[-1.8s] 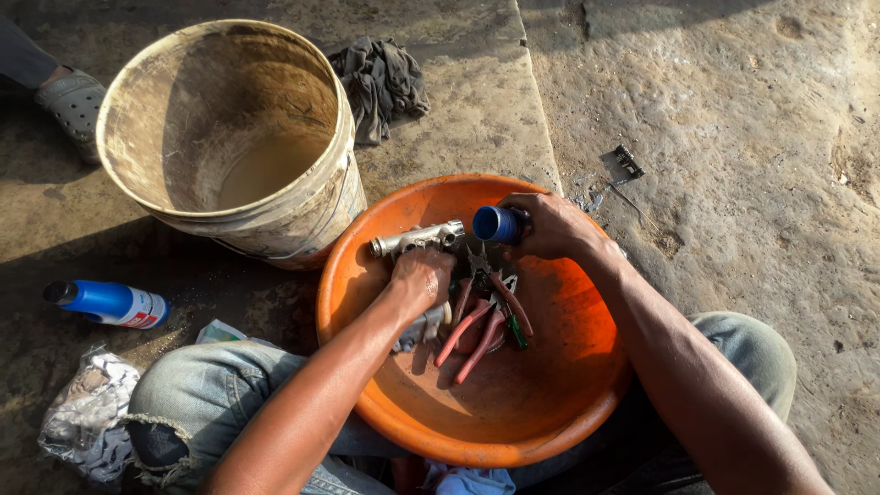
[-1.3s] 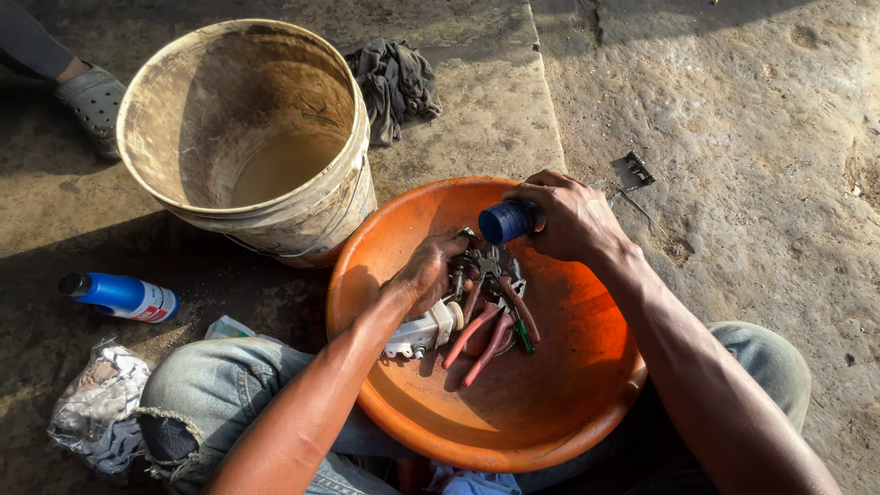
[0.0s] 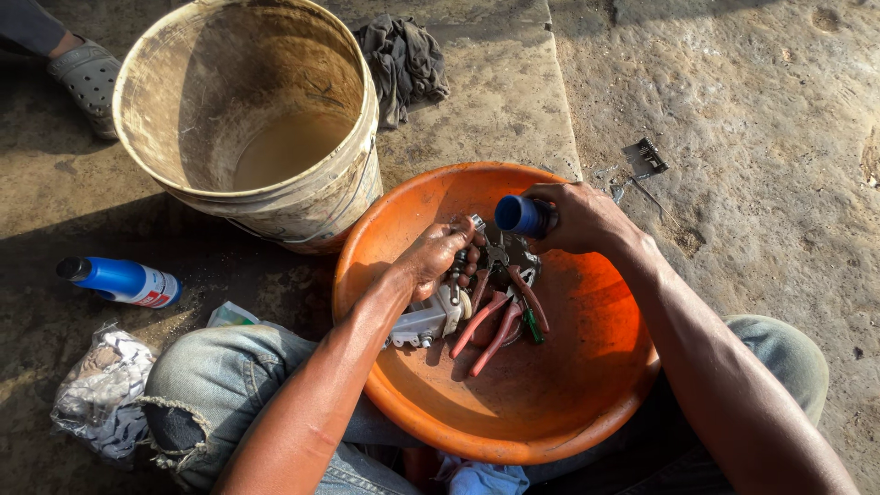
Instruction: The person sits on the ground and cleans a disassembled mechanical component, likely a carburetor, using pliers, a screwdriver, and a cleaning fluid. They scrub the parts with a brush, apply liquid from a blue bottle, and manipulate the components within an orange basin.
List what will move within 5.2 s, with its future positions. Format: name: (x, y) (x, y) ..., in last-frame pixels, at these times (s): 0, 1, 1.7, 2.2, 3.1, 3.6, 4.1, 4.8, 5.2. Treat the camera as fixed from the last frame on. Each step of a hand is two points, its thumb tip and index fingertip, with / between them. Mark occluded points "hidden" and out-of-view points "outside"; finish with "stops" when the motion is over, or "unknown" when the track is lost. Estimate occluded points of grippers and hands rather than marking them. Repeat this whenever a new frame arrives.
small blue plastic bottle (cut open): (525, 216) (523, 204) (516, 198) (524, 197) (508, 213) (515, 199) (513, 206) (513, 200) (509, 208)
small metal piston with black seals: (461, 261) (458, 266) (461, 260) (463, 251) (472, 236) (466, 244) (461, 237) (455, 228) (460, 217)
left hand: (471, 221)/(477, 244) (458, 209)/(474, 244) (465, 223)/(476, 247) (462, 225)/(477, 236) (480, 234)/(483, 248) (469, 236)/(474, 237) (455, 212)/(472, 230) (440, 202)/(463, 230) (471, 238)/(482, 230)
right hand: (535, 254)/(525, 201) (530, 237)/(519, 181) (518, 232)/(510, 176) (525, 235)/(521, 175) (527, 233)/(504, 185) (521, 233)/(507, 174) (526, 229)/(507, 179) (520, 229)/(505, 173) (528, 227)/(502, 182)

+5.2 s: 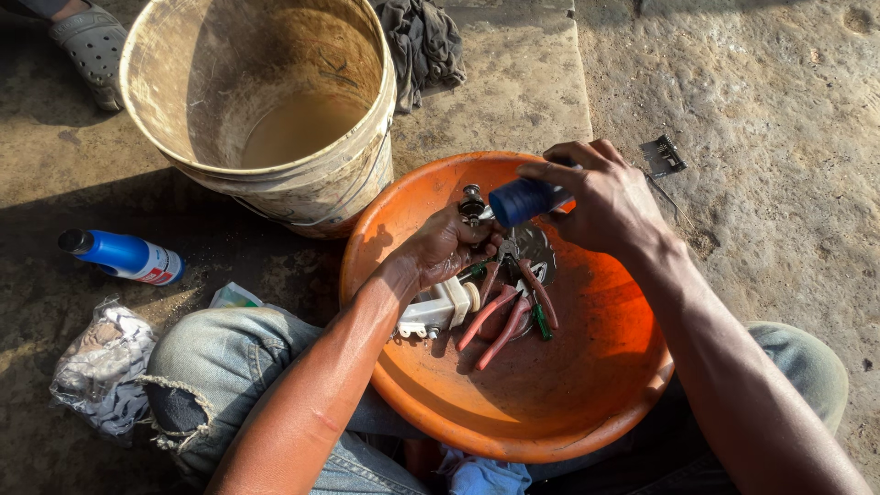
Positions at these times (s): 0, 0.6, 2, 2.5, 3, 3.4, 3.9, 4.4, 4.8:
small blue plastic bottle (cut open): (528, 199) (530, 188) (556, 179) (555, 178) stops
small metal piston with black seals: (474, 208) (486, 228) (492, 214) (490, 221) (479, 222) (483, 229) (485, 231) (474, 228) (468, 231)
left hand: (485, 229)/(497, 222) (485, 206)/(500, 233) (492, 214)/(493, 224) (494, 229)/(495, 235) (499, 220)/(489, 237) (498, 257)/(503, 234) (488, 229)/(498, 238) (466, 206)/(483, 225) (472, 196)/(474, 224)
right hand: (547, 220)/(523, 173) (547, 213)/(526, 158) (559, 215)/(551, 151) (559, 215)/(552, 154) (557, 218)/(548, 156) stops

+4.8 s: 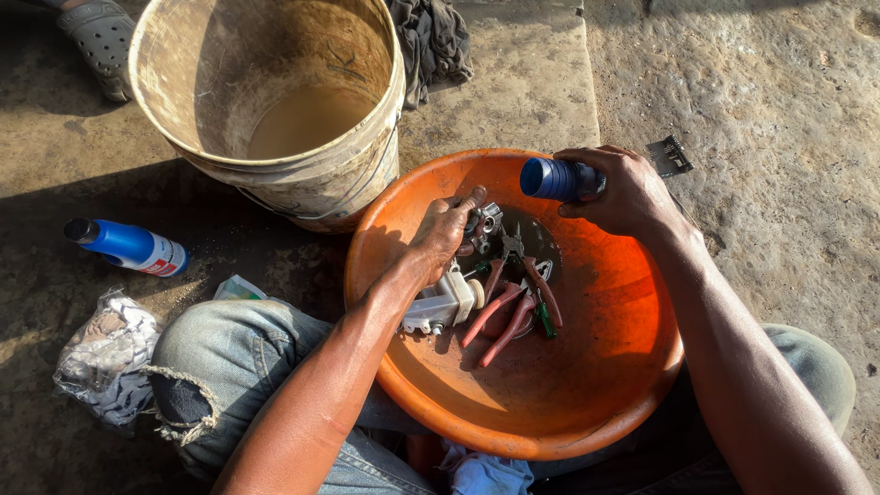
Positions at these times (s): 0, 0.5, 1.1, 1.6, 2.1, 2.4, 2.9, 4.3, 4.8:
small blue plastic bottle (cut open): (560, 180) (558, 181) (559, 181) (557, 183) (546, 180) (518, 194) (564, 172) hidden hidden
small metal piston with black seals: (476, 227) (478, 226) (475, 216) (486, 231) (476, 237) (481, 228) (477, 233) (492, 254) (492, 254)
left hand: (481, 191)/(482, 220) (484, 215)/(490, 219) (500, 218)/(492, 217) (492, 201)/(490, 226) (490, 208)/(483, 221) (504, 223)/(497, 228) (467, 179)/(490, 231) (330, 159)/(320, 131) (331, 171)/(328, 158)
right hand: (564, 218)/(559, 158) (563, 219)/(558, 159) (562, 221)/(556, 160) (562, 222)/(556, 160) (570, 206)/(549, 154) (539, 213)/(509, 173) (572, 210)/(567, 148) (525, 273)/(515, 235) (516, 263)/(507, 232)

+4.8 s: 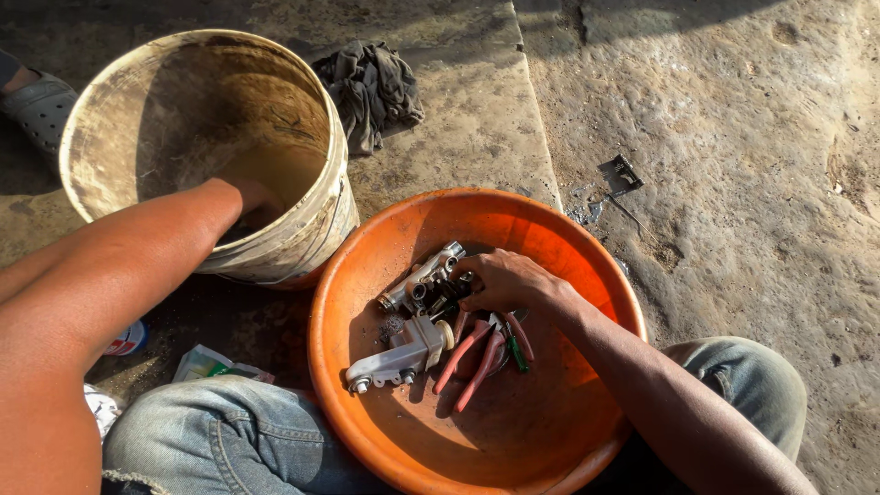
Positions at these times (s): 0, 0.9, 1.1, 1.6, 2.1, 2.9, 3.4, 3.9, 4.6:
small blue plastic bottle (cut open): hidden (253, 90) (438, 210) (506, 248) (509, 243) (498, 260) (493, 259) (503, 245) (511, 235)
left hand: (278, 227)/(275, 212) (295, 103)/(251, 52) (464, 216)/(440, 168) (427, 229)/(446, 250) (466, 302)/(465, 273) (456, 272)/(464, 280) (468, 275)/(468, 290) (468, 293)/(473, 290) (444, 251)/(458, 256)
right hand: (465, 310)/(454, 277) (481, 278)/(474, 234) (476, 286)/(466, 201) (503, 289)/(490, 224) (519, 276)/(496, 221) (517, 283)/(484, 240) (503, 282)/(477, 237) (507, 279)/(485, 225) (512, 272)/(497, 213)

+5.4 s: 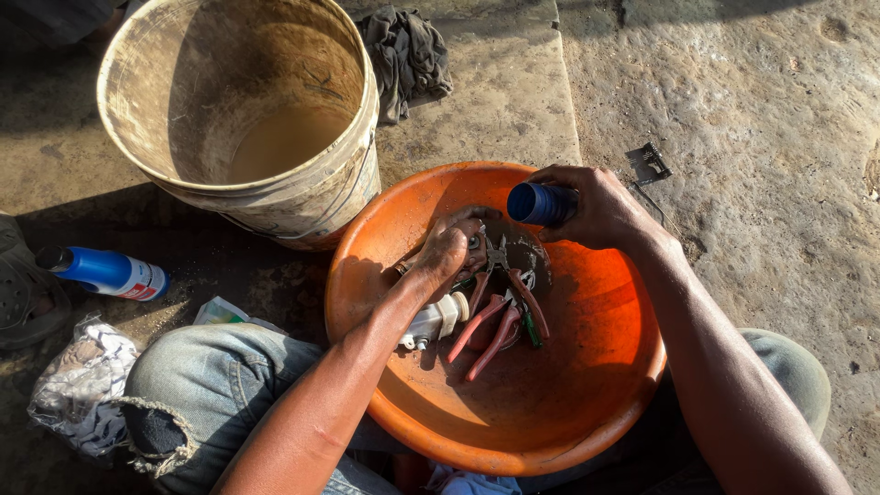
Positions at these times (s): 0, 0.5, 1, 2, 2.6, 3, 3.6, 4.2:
small blue plastic bottle (cut open): (542, 203) (536, 214) (529, 206) (588, 175) (579, 177) (610, 151) (591, 162) (550, 209)
small metal piston with black seals: (474, 245) (481, 252) (482, 252) hidden (473, 237) (490, 157) (494, 136) (494, 136)
white plastic fluid reservoir: (435, 320) (435, 320) (435, 320) (435, 320) (435, 320) (435, 320) (435, 320) (472, 264)
left hand: (475, 228)/(497, 220) (484, 231)/(492, 231) (498, 227)/(497, 241) (461, 250)/(468, 219) (459, 248)/(469, 230) (492, 153)/(500, 142) (469, 227)/(458, 221) (464, 295)/(468, 254)
right hand: (544, 242)/(532, 183) (544, 239)/(521, 188) (531, 236)/(514, 182) (581, 216)/(578, 153) (576, 218)/(571, 156) (593, 187)/(610, 128) (580, 201)/(593, 141) (545, 244)/(544, 193)

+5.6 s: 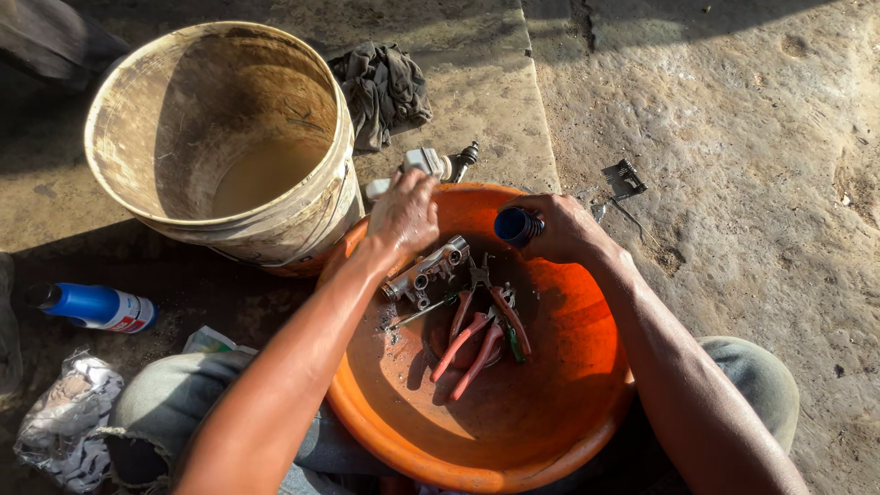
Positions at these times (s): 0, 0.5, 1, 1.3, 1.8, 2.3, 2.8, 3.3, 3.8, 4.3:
small blue plastic bottle (cut open): (520, 227) (493, 245) (357, 319) (361, 297) (333, 298) (464, 264) (467, 325) (467, 325) (467, 325) hidden
silver metal cylinder body with ports: (426, 269) (417, 291) (404, 281) (390, 268) (402, 280) (378, 274) (361, 276) (357, 270) (374, 265) (369, 271)
green-handled screwdriver: (424, 311) (424, 311) (424, 311) (424, 311) (424, 311) (424, 311) (423, 328) (455, 290) (460, 272) (437, 282)
circlip pliers with wide reddish-brown handles: (484, 293) (484, 293) (484, 293) (484, 293) (484, 293) (484, 293) (489, 300) (495, 309) (482, 311) (482, 311)
left hand: (416, 214)/(432, 185) (435, 282)/(432, 270) (429, 247)/(446, 254) (440, 248)/(450, 249) (454, 266)/(451, 247) (413, 218)/(427, 222) (405, 210)/(420, 222) (397, 207)/(420, 224) (411, 216)/(414, 220) (409, 213)/(412, 230)
right hand: (525, 254)/(507, 207) (536, 251)/(504, 206) (494, 275)/(441, 235) (486, 255)/(478, 199) (487, 248)/(449, 208) (511, 269)/(509, 210) (444, 322)/(437, 304) (477, 289)/(470, 282) (476, 281)/(466, 264) (462, 290)/(458, 274)

